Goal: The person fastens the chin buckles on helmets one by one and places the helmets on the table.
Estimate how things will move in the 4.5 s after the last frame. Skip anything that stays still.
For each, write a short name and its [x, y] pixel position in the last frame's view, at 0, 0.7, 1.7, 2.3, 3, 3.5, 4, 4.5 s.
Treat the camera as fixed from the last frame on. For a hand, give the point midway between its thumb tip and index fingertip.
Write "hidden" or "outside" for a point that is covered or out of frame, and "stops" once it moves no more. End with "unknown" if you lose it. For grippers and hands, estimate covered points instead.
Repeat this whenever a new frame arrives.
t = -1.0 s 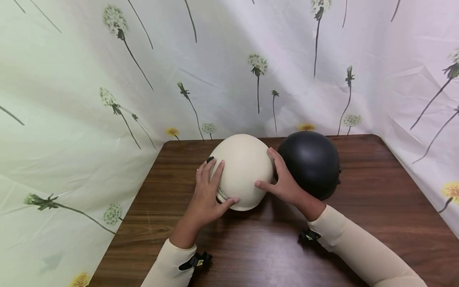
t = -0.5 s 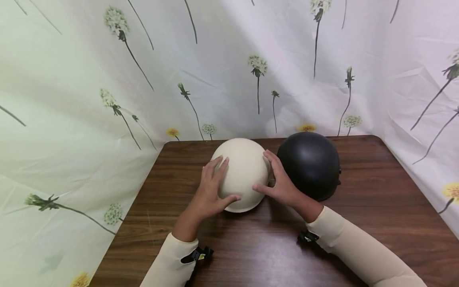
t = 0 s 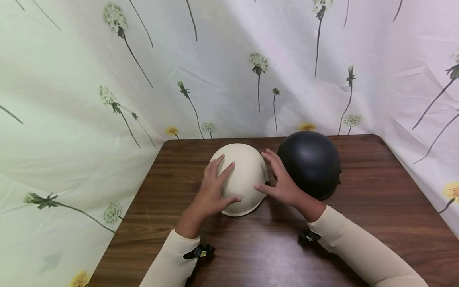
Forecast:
white helmet: [239, 179] [238, 171] [237, 167] stops
left hand: [229, 181] [228, 172] [241, 166] [269, 169] [284, 163] [289, 167] [289, 170] [292, 171]
right hand: [249, 168] [251, 169] [280, 165] [316, 161] [333, 160] [329, 163] [324, 165] [325, 164]

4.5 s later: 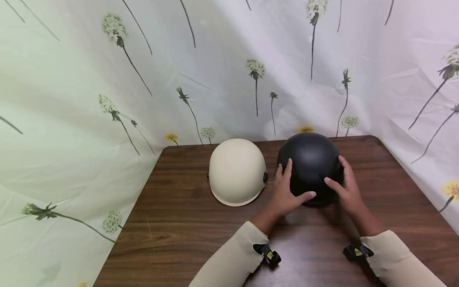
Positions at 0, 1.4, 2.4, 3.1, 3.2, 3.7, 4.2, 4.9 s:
black helmet: [309, 168] [319, 166] [304, 172] [305, 176] stops
left hand: [291, 174] [291, 176] [276, 166] [273, 160] [274, 159] [274, 161] [271, 160] [275, 166]
right hand: [324, 166] [335, 170] [326, 175] [326, 177] [326, 177] [326, 176] [326, 171] [339, 161]

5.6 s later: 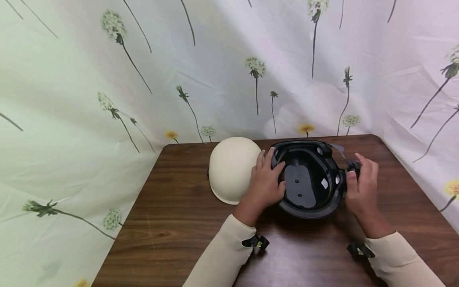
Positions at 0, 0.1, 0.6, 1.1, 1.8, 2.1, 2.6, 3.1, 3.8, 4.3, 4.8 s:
right hand: [343, 160] [344, 160] [345, 161] [344, 161] [348, 161] [351, 158] [354, 159] [345, 166] [357, 164] [356, 171] [353, 166]

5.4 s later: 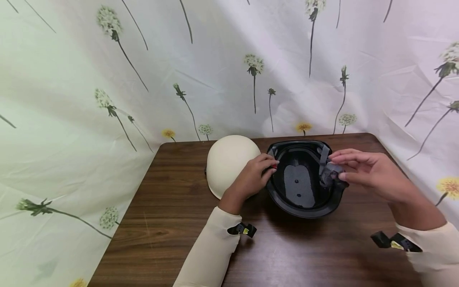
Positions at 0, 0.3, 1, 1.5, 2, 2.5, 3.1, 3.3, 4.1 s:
left hand: [268, 167] [270, 167] [272, 166] [273, 167] [275, 167] stops
right hand: [327, 169] [315, 163] [295, 170] [290, 162] [292, 160] [289, 163] [286, 168] stops

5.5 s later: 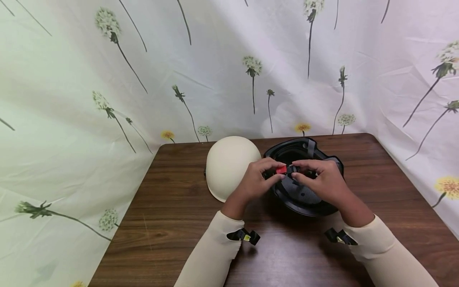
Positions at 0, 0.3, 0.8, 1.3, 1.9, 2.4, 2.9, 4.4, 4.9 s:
black helmet: [303, 177] [303, 177] [303, 178] [304, 177] [302, 178] [305, 178] [304, 178] [310, 170] [310, 169]
left hand: [275, 171] [275, 172] [276, 173] [274, 168] [267, 172] [269, 177] [267, 178] [273, 170] [273, 170]
right hand: [284, 170] [283, 170] [280, 173] [286, 165] [293, 167] [312, 166] [317, 164] [332, 152] [329, 157]

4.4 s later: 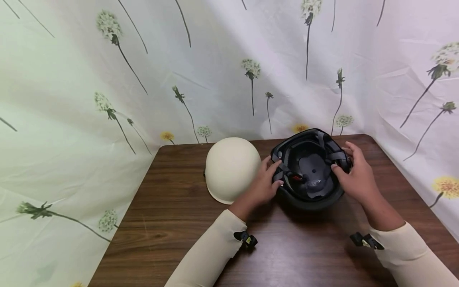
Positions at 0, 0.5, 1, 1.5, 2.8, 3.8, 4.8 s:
left hand: [272, 170] [272, 170] [274, 169] [285, 176] [291, 186] [306, 142] [312, 136]
right hand: [331, 152] [327, 157] [327, 161] [329, 160] [329, 161] [331, 161] [325, 179]

